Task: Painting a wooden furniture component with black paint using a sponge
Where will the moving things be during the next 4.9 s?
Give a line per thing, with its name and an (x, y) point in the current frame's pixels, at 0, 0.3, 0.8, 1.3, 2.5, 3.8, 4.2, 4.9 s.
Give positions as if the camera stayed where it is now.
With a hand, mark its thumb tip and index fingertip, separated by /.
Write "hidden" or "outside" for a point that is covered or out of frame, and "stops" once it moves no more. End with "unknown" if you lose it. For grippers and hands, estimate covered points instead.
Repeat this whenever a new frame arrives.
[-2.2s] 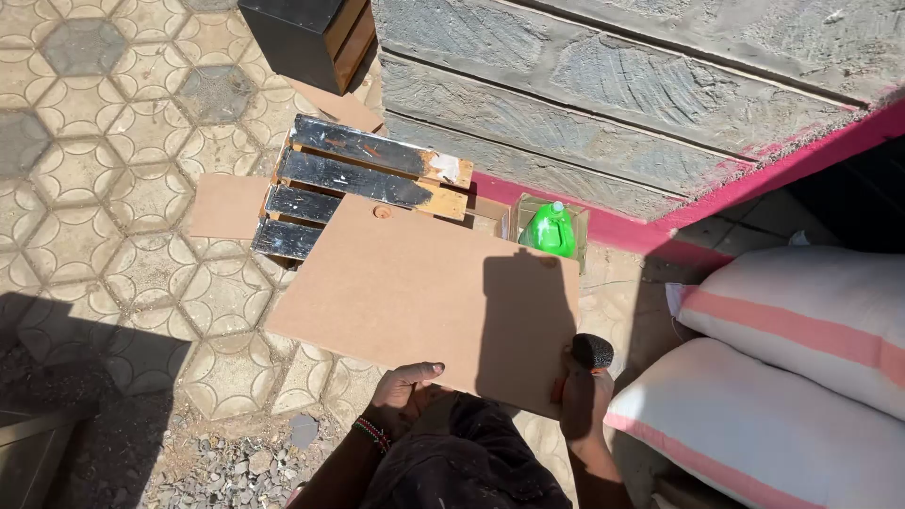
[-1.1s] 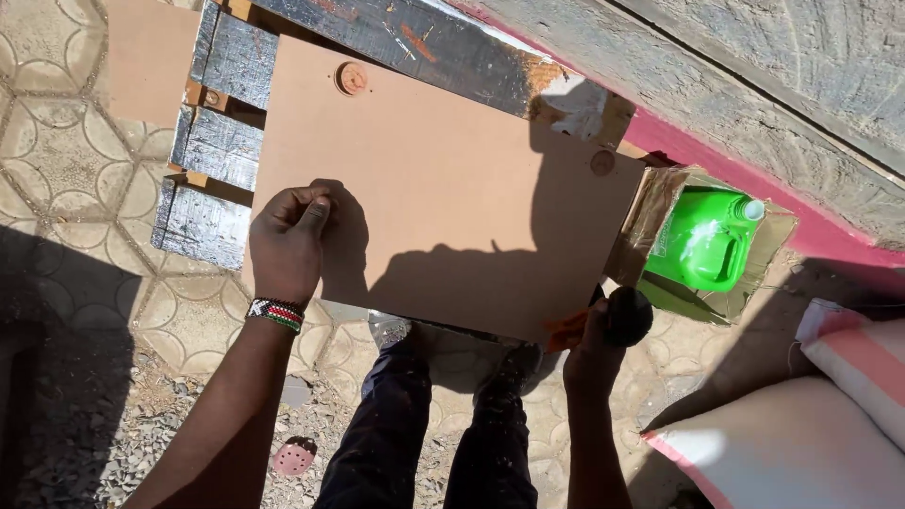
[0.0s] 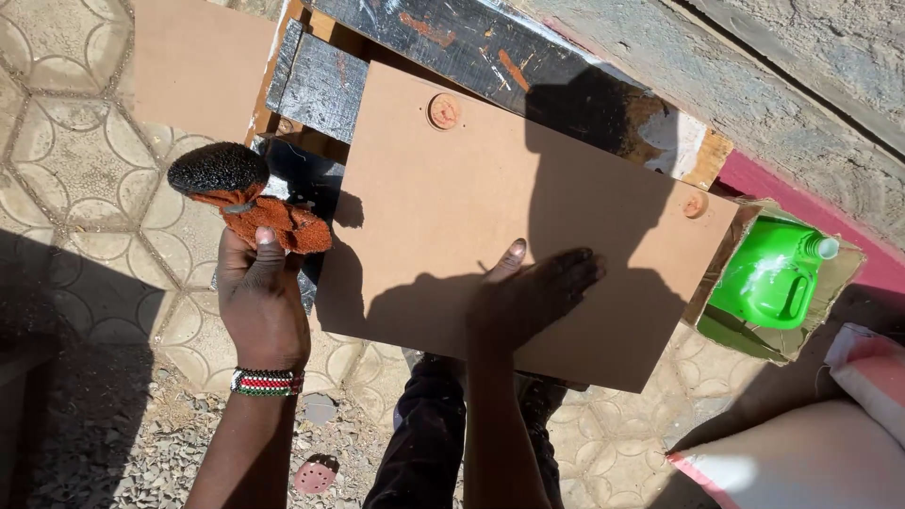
orange sponge with black-stained head: (243, 198) (199, 170) (123, 155) (472, 91) (491, 126) (477, 233) (629, 379) (646, 409)
left hand: (263, 216)/(273, 195) (223, 214)/(216, 174) (173, 201)/(180, 165) (455, 122)/(464, 124) (481, 153)/(495, 144) (481, 248)/(476, 269) (620, 399)/(621, 386) (623, 443)/(622, 434)
right hand: (521, 244)/(587, 248) (413, 210)/(459, 147) (276, 195)/(251, 111) (708, 237)/(764, 243) (553, 296)/(605, 253) (661, 279)/(729, 269) (668, 447)/(624, 419) (661, 413)/(658, 387)

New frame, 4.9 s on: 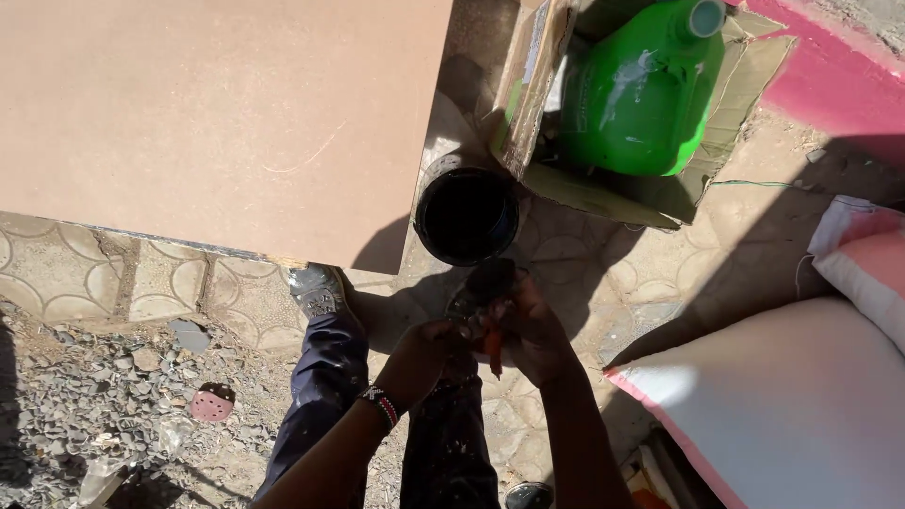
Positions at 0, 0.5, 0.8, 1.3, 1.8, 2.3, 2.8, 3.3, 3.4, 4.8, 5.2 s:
tan MDF board with hinge holes: (198, 113) (198, 113) (198, 113) (198, 113) (198, 113) (198, 113) (198, 113) (198, 113) (198, 113) (133, 19) (127, 41)
orange sponge with black-stained head: (488, 304) (467, 200) (468, 208) (469, 220) (463, 221) (465, 200) (455, 222) (475, 236) (479, 240) (423, 195) (420, 254)
left hand: (464, 349)/(468, 339) (427, 261)/(425, 267) (420, 264)/(418, 267) (378, 272)/(378, 271) (378, 284)/(378, 279) (366, 294)/(370, 285) (415, 276)/(420, 266) (411, 271)/(418, 260) (414, 275)/(423, 265) (410, 18)/outside (403, 27)/outside
right hand: (492, 306)/(495, 273) (475, 202)/(470, 204) (475, 205)/(468, 214) (477, 204)/(474, 213) (462, 203)/(470, 210) (466, 195)/(468, 212) (465, 193)/(458, 208) (466, 205)/(463, 221) (471, 210)/(466, 217) (422, 180)/(430, 179) (419, 229)/(420, 237)

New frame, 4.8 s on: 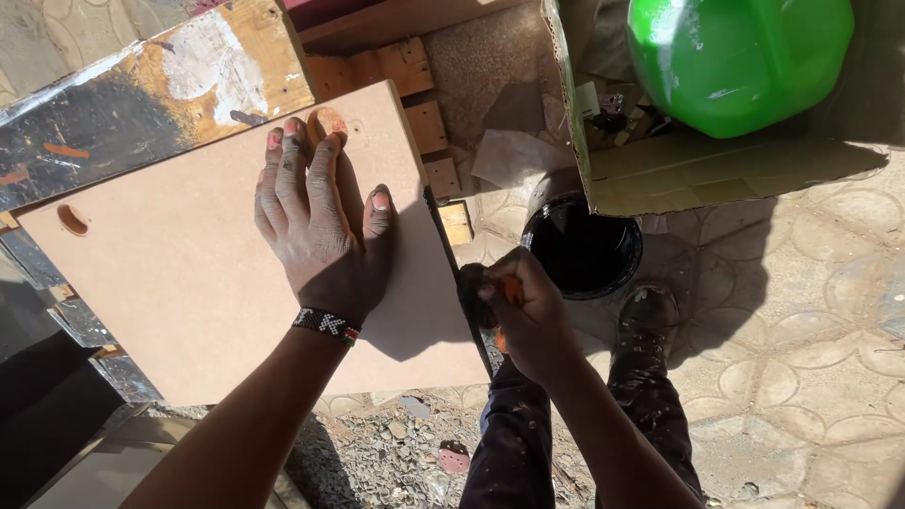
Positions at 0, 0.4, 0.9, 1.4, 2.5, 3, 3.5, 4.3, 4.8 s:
tan MDF board with hinge holes: (262, 262) (257, 267) (253, 276) (247, 271) (243, 279) (251, 283) (264, 261) (251, 263) (268, 272)
orange sponge with black-stained head: (488, 297) (510, 352) (511, 380) (512, 348) (405, 66) (514, 308) (554, 379) (433, 109) (506, 265)
left hand: (378, 194)/(333, 138) (385, 193)/(340, 140) (381, 195)/(337, 148) (380, 193)/(341, 144) (359, 197)/(343, 140) (359, 198)/(342, 137) (360, 195)/(345, 139) (391, 195)/(340, 145) (386, 201)/(336, 149)
right hand: (481, 284)/(489, 278) (499, 329)/(506, 334) (502, 349)/(511, 356) (499, 325)/(512, 331) (404, 45)/(431, 54) (514, 324)/(512, 305) (536, 385)/(551, 373) (435, 121)/(450, 115) (506, 256)/(499, 242)

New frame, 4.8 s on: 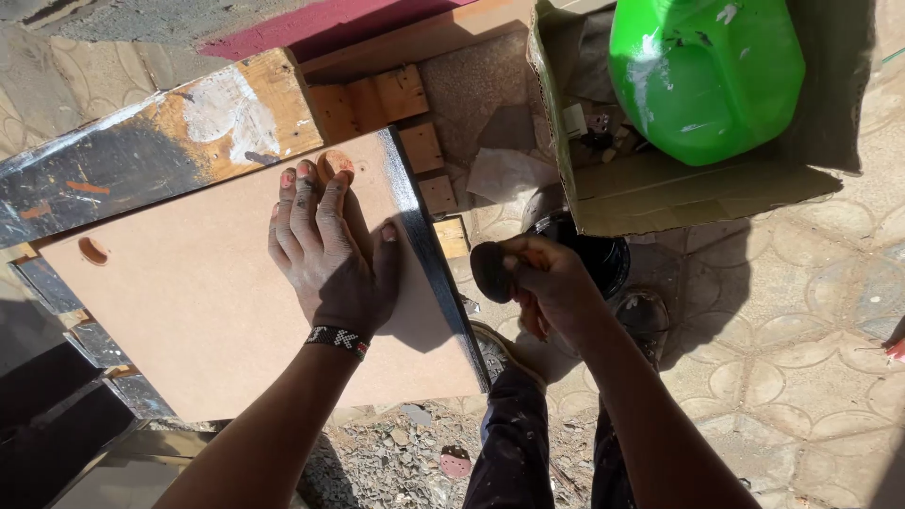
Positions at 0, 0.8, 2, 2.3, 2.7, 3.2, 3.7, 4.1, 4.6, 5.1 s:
tan MDF board with hinge holes: (276, 290) (278, 281) (271, 281) (261, 286) (240, 294) (255, 297) (271, 290) (277, 289) (265, 287) (249, 298)
orange sponge with black-stained head: (502, 276) (522, 377) (527, 398) (487, 314) (404, 220) (511, 219) (517, 407) (440, 132) (508, 345) (397, 191)
left hand: (388, 222)/(339, 174) (386, 222)/(339, 174) (388, 219)/(339, 170) (387, 220)/(336, 174) (366, 223)/(344, 171) (399, 222)/(346, 170) (395, 221)/(344, 170) (399, 225)/(342, 171) (403, 218)/(343, 167) (364, 217)/(341, 172)
right hand: (502, 267)/(495, 253) (504, 354)/(494, 356) (521, 406)/(522, 387) (499, 312)/(489, 307) (411, 230)/(402, 198) (511, 222)/(516, 199) (517, 394)/(522, 385) (462, 128)/(437, 119) (489, 318)/(482, 332) (406, 222)/(402, 178)

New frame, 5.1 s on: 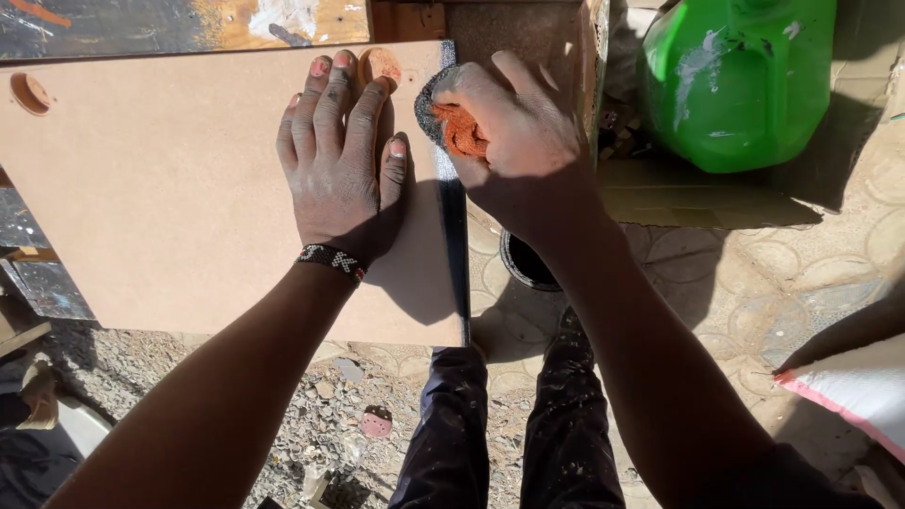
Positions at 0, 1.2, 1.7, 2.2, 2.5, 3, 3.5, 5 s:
tan MDF board with hinge holes: (247, 195) (245, 190) (249, 203) (250, 195) (249, 186) (265, 191) (267, 210) (350, 240)
orange sponge with black-stained head: (450, 116) (539, 262) (500, 249) (497, 114) (499, 299) (573, 296) (479, 251) (501, 327)
left hand: (400, 137)/(381, 82) (405, 140)/(377, 80) (414, 141)/(380, 75) (428, 154)/(380, 86) (426, 151)/(380, 82) (322, 94)/(251, 53) (389, 194)/(301, 115) (504, 267)/(477, 267)
right hand: (451, 152)/(458, 104) (559, 247)/(556, 223) (498, 229)/(500, 224) (493, 95)/(468, 94) (483, 275)/(471, 276) (582, 280)/(563, 254) (504, 207)/(469, 193) (514, 298)/(502, 305)

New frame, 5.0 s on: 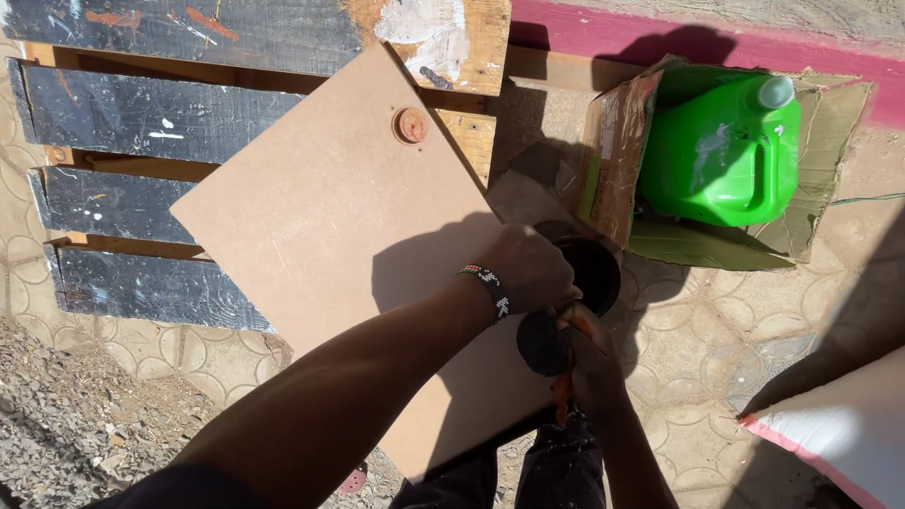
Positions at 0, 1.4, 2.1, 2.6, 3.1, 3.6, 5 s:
tan MDF board with hinge holes: (389, 269) (366, 271) (366, 271) (366, 271) (366, 271) (309, 198) (305, 189)
orange sponge with black-stained head: (549, 351) (567, 270) (565, 291) (548, 307) (580, 342) (519, 376) (526, 299)
left hand: (567, 292)/(538, 292) (550, 339)/(538, 320) (528, 330)/(514, 304) (528, 340)/(514, 309) (563, 434)/(572, 431) (515, 173)/(483, 130) (518, 168)/(476, 119)
right hand: (561, 325)/(550, 331) (564, 283)/(571, 278) (559, 281)/(560, 287) (544, 289)/(550, 290) (597, 336)/(582, 312) (525, 365)/(523, 361) (527, 293)/(534, 296)

